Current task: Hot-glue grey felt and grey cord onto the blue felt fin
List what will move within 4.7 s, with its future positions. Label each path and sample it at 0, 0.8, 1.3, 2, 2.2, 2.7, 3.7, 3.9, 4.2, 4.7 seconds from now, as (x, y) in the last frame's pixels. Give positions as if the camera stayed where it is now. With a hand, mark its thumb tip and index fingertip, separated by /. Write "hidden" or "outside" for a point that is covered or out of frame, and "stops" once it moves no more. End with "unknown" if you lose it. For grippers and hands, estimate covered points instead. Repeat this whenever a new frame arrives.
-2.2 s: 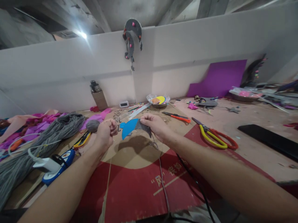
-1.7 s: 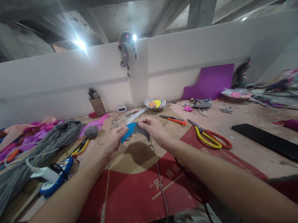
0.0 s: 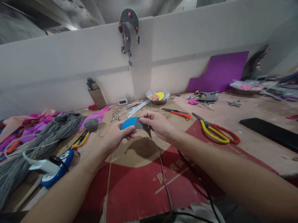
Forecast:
blue felt crescent partly wrapped in grey yarn: (136, 122) (135, 125) (134, 124) (137, 122) (140, 114) (142, 112) stops
left hand: (136, 126)/(134, 129) (138, 128)/(135, 131) (135, 129)/(132, 129) (139, 133)/(137, 128) (138, 130)/(136, 133) (138, 130)/(136, 134) (132, 128)/(128, 130) (133, 128)/(130, 128) (133, 130)/(128, 129) (137, 131)/(132, 130)
right hand: (138, 120)/(141, 120) (138, 121)/(140, 122) (137, 117)/(140, 123) (140, 116)/(143, 121) (145, 110)/(147, 115) (148, 108)/(148, 113) stops

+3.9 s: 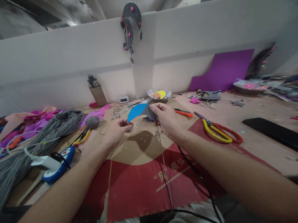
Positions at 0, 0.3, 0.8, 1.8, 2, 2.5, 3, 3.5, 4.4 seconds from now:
blue felt crescent partly wrapped in grey yarn: (144, 109) (144, 109) (144, 109) (139, 119) (136, 123) (134, 122) (135, 120) (133, 122) (123, 116)
grey yarn strand: (162, 155) (163, 155) (163, 155) (161, 156) (160, 156) (159, 157) (159, 157) (159, 158) (160, 161)
left hand: (134, 126)/(131, 126) (134, 128)/(129, 127) (138, 130)/(133, 128) (136, 125)/(136, 121) (138, 128)/(137, 125) (138, 126)/(135, 126) (122, 111)/(130, 119) (130, 119)/(133, 122) (125, 116)/(122, 116)
right hand: (150, 105)/(150, 109) (149, 105)/(150, 109) (150, 105)/(150, 109) (142, 114)/(144, 119) (139, 120)/(140, 124) (137, 120)/(139, 125) (142, 119)/(142, 120) (142, 126)/(135, 127) (139, 128)/(134, 123)

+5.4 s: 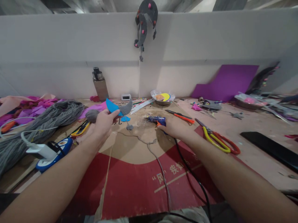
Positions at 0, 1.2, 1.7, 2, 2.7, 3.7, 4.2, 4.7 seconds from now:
blue felt crescent partly wrapped in grey yarn: (120, 110) (123, 113) (123, 113) (124, 113) (126, 115) (129, 117) (129, 117) (126, 115)
blue hot glue gun: (158, 121) (149, 113) (146, 117) (146, 118) (147, 116) (149, 115) (150, 114) (148, 116)
left hand: (122, 109)/(119, 111) (123, 114)/(122, 114) (125, 113)/(122, 115) (125, 114)/(122, 115) (126, 115)/(124, 116) (131, 117)/(129, 119) (130, 118)/(129, 119) (127, 115)/(125, 117)
right hand: (160, 126)/(165, 126) (147, 123)/(146, 115) (147, 126)/(146, 116) (147, 127)/(145, 116) (147, 126)/(146, 117) (148, 123)/(147, 115) (148, 124)/(148, 115) (147, 126)/(147, 117)

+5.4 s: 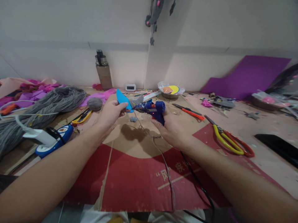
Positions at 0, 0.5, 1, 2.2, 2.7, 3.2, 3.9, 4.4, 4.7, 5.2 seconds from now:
blue felt crescent partly wrapped in grey yarn: (129, 103) (131, 106) (129, 103) (132, 106) (140, 114) (143, 113) (146, 111) stops
blue hot glue gun: (155, 108) (158, 106) (170, 105) (181, 115) stops
grey yarn strand: (162, 154) (162, 154) (162, 154) (166, 156) (167, 160) (169, 160) (171, 159) stops
left hand: (129, 104)/(128, 105) (132, 107)/(130, 109) (128, 103)/(125, 104) (132, 107)/(130, 108) (140, 115)/(139, 117) (145, 113)/(143, 115) (147, 113)/(144, 113) (149, 117)/(143, 115) (147, 118)/(141, 116) (146, 119)/(142, 118)
right hand: (153, 119)/(152, 110) (153, 117)/(154, 109) (166, 112)/(169, 111) (145, 111)/(145, 117) (145, 111)/(146, 115) (146, 111)/(148, 114) (148, 108)/(152, 112) (149, 107)/(153, 111) (149, 106)/(154, 110) (149, 106)/(156, 110)

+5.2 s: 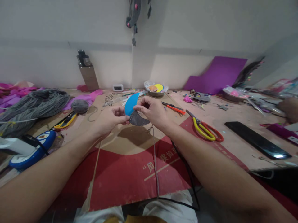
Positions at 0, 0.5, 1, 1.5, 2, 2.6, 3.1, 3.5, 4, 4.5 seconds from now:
blue felt crescent partly wrapped in grey yarn: (132, 111) (131, 112) (131, 113) (130, 112) (132, 111) (136, 106) (132, 104) (129, 107) (127, 109) (119, 105)
grey yarn strand: (155, 151) (153, 150) (155, 150) (153, 148) (150, 148) (150, 146) (150, 146) (152, 148) (153, 150) (154, 149)
left hand: (132, 118)/(128, 117) (130, 118)/(128, 116) (131, 120)/(132, 115) (131, 118)/(132, 113) (131, 117)/(132, 113) (132, 112)/(131, 121) (127, 109)/(124, 108) (125, 107)/(124, 109) (127, 108)/(126, 112) (121, 103)/(118, 107)
right hand: (133, 106)/(140, 109) (136, 108)/(137, 111) (135, 107)/(140, 112) (133, 106)/(137, 106) (134, 108)/(132, 107) (140, 106)/(139, 105) (133, 108)/(137, 109) (129, 113)/(133, 115) (129, 114)/(133, 118) (126, 114)/(128, 113)

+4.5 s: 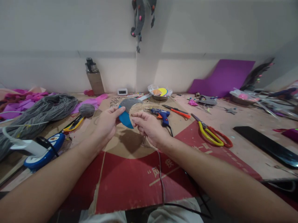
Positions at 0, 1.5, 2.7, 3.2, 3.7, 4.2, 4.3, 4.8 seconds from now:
blue felt crescent partly wrapped in grey yarn: (125, 109) (133, 121) (125, 110) (124, 110) (123, 107) (84, 88) (78, 88) (127, 109)
grey yarn strand: (159, 154) (156, 156) (152, 150) (153, 151) (149, 154) (158, 138) (161, 138) (154, 151)
left hand: (126, 107)/(123, 111) (137, 121)/(135, 123) (127, 111)/(125, 113) (126, 110)/(124, 111) (125, 109)/(124, 112) (82, 88)/(83, 88) (77, 89)/(77, 89) (127, 109)/(127, 113)
right hand: (131, 118)/(133, 117) (136, 113)/(138, 119) (148, 108)/(151, 105) (153, 108)/(152, 111) (134, 115)/(134, 115) (145, 102)/(144, 112) (149, 98)/(149, 108) (141, 105)/(140, 105)

